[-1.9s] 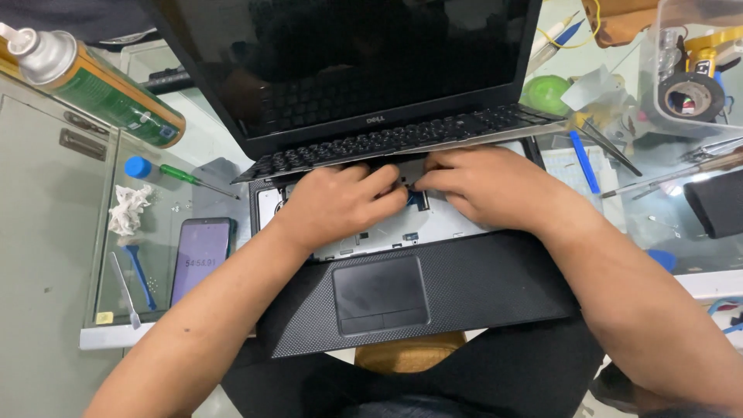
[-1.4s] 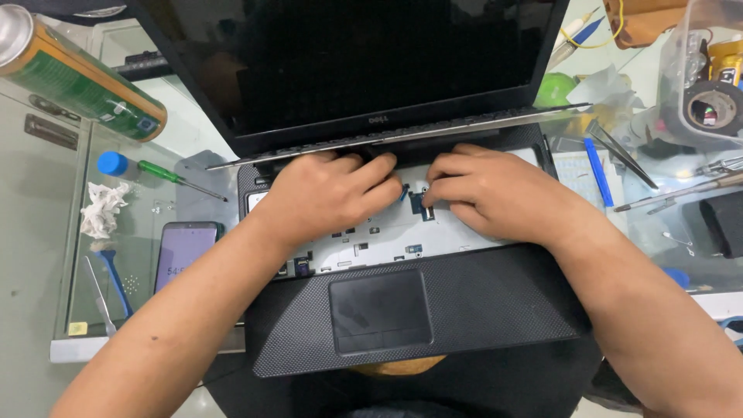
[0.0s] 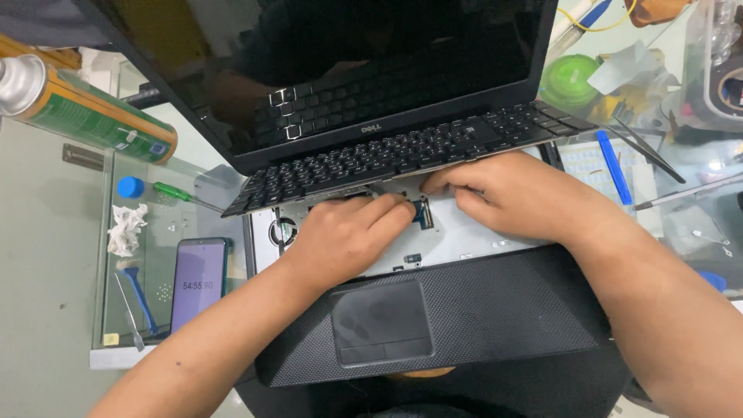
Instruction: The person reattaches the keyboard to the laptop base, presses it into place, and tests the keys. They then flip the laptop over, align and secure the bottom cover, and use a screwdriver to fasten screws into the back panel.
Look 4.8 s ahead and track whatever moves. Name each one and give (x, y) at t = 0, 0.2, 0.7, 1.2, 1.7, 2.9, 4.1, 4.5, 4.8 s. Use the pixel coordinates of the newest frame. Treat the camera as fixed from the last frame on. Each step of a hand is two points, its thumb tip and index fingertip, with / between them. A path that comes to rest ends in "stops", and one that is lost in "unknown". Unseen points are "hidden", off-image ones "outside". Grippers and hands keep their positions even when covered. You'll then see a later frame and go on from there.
black laptop keyboard: (401, 157) (401, 157) (405, 154) (404, 154) (410, 151) (417, 155) stops
left hand: (397, 215)/(406, 210) (411, 222)/(409, 220) (402, 211)/(410, 212) (411, 216)/(414, 211) (413, 217)/(402, 224) (424, 226)/(422, 225) (429, 227)/(417, 228) (425, 228)/(417, 226) (421, 230)/(414, 230)
right hand: (451, 189)/(425, 188) (450, 187)/(423, 186) (461, 201)/(426, 204) (458, 199)/(429, 205) (449, 190)/(428, 193) (457, 200)/(426, 212) (455, 191)/(430, 197) (456, 199)/(428, 215) (458, 199)/(432, 217)

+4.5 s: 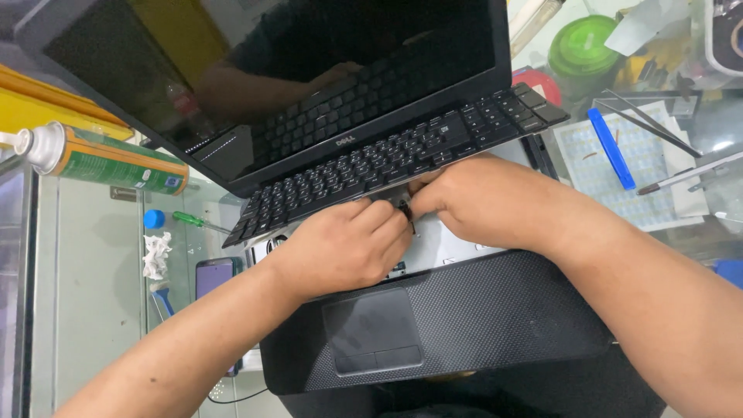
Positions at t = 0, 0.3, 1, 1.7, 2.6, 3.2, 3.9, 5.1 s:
black laptop keyboard: (389, 159) (388, 162) (388, 160) (384, 163) (364, 181) (356, 204) (371, 229) (364, 232)
left hand: (400, 235)/(395, 233) (397, 237)/(393, 237) (400, 240)/(399, 241) (382, 263)/(383, 255) (270, 233)/(268, 217) (229, 236)/(208, 235) (247, 277)/(230, 236) (278, 281)/(244, 232)
right hand: (432, 201)/(409, 219) (435, 200)/(414, 220) (437, 201)/(410, 224) (442, 207)/(410, 224) (423, 239)/(391, 230) (539, 163)/(545, 137) (527, 198)/(540, 173) (490, 227)/(459, 144)

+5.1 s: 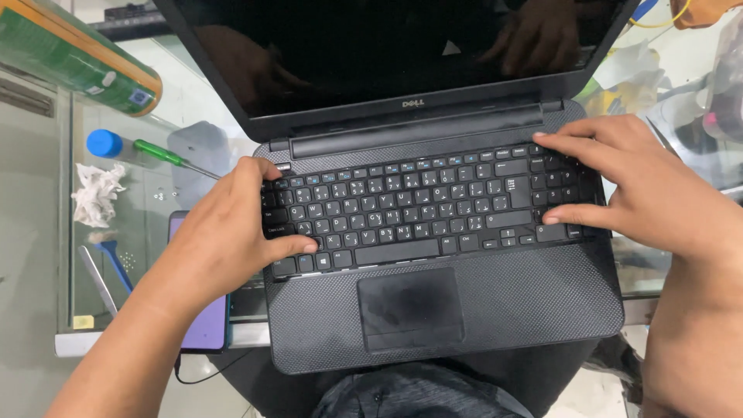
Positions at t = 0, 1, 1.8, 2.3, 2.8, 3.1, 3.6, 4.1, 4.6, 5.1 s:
black laptop keyboard: (427, 210) (442, 214) (449, 200) (446, 202) (444, 207) (442, 207) (439, 209) (432, 210) (431, 207) (443, 197)
left hand: (313, 250)/(270, 186) (303, 245)/(276, 199) (324, 241)/(282, 195) (335, 230)/(336, 173) (337, 233)/(334, 172) (389, 221)/(401, 166) (393, 215)/(400, 162) (457, 199)/(486, 157) (457, 186)/(482, 162) (512, 183)/(541, 157)
right hand: (553, 224)/(538, 140) (542, 199)/(532, 148) (416, 212)/(397, 172) (409, 205)/(394, 171) (440, 182)/(414, 163) (483, 169)/(452, 165) (481, 170)/(450, 171) (539, 142)/(550, 143) (529, 147)/(543, 141) (594, 119)/(592, 114)

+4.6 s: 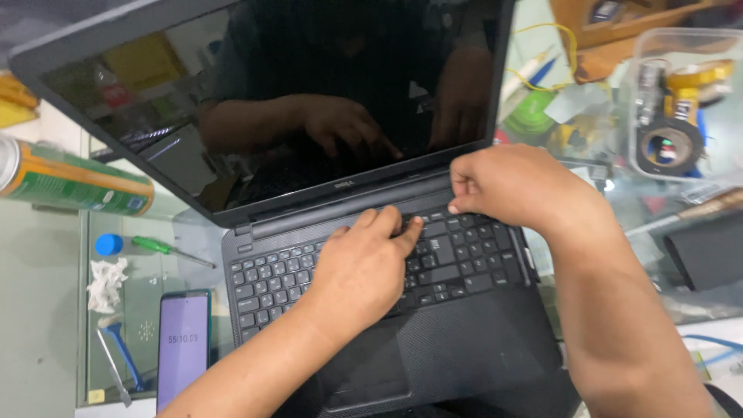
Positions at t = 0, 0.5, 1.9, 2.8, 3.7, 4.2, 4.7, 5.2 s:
black laptop keyboard: (374, 272) (377, 264) (379, 271) (387, 279) (397, 272) (386, 275) (376, 276) (375, 276)
left hand: (392, 252)/(416, 227) (441, 244)/(467, 217) (512, 316)/(507, 280) (293, 324)/(296, 290) (271, 320)/(254, 270) (270, 322)/(252, 274) (255, 384)/(243, 336) (220, 373)/(250, 335)
right hand: (454, 210)/(468, 202) (508, 179)/(510, 173) (499, 181)/(500, 159) (497, 166)/(496, 155) (407, 257)/(384, 234) (407, 253)/(384, 235) (403, 248)/(382, 230) (403, 245)/(381, 226)

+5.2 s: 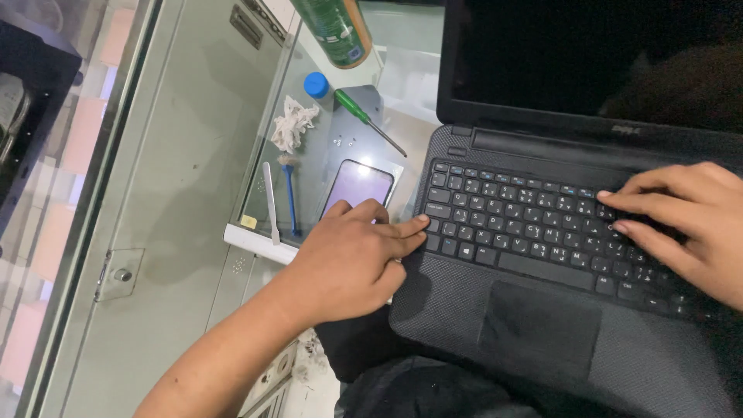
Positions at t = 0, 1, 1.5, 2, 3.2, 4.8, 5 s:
black laptop keyboard: (586, 246) (606, 244) (606, 249) (610, 244) (571, 229) stops
black Dell laptop: (606, 192) (606, 192) (606, 192) (606, 192) (606, 192) hidden (605, 146)
left hand: (396, 261)/(420, 240) (500, 242)/(514, 176) (512, 237)/(516, 177) (545, 247)/(568, 201) outside/(669, 338) outside/(564, 409) (414, 349)/(360, 282)
right hand: (624, 228)/(604, 195) (549, 236)/(550, 189) (598, 231)/(564, 198) (604, 231)/(580, 194) outside unknown

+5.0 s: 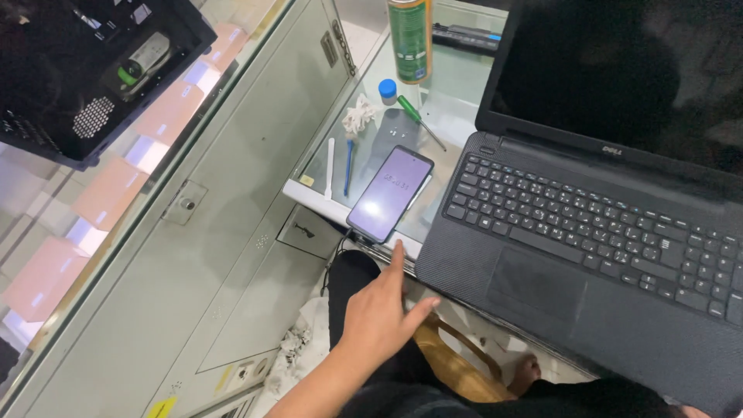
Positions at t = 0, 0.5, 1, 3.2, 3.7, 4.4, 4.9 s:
black Dell laptop: (604, 195) (531, 183) (586, 186) (575, 191) (574, 242) (592, 224) (582, 198)
left hand: (439, 295)/(400, 241) (434, 297)/(420, 246) (427, 283)/(407, 244) outside (561, 306)/(623, 306) (708, 151)/(663, 159) unknown

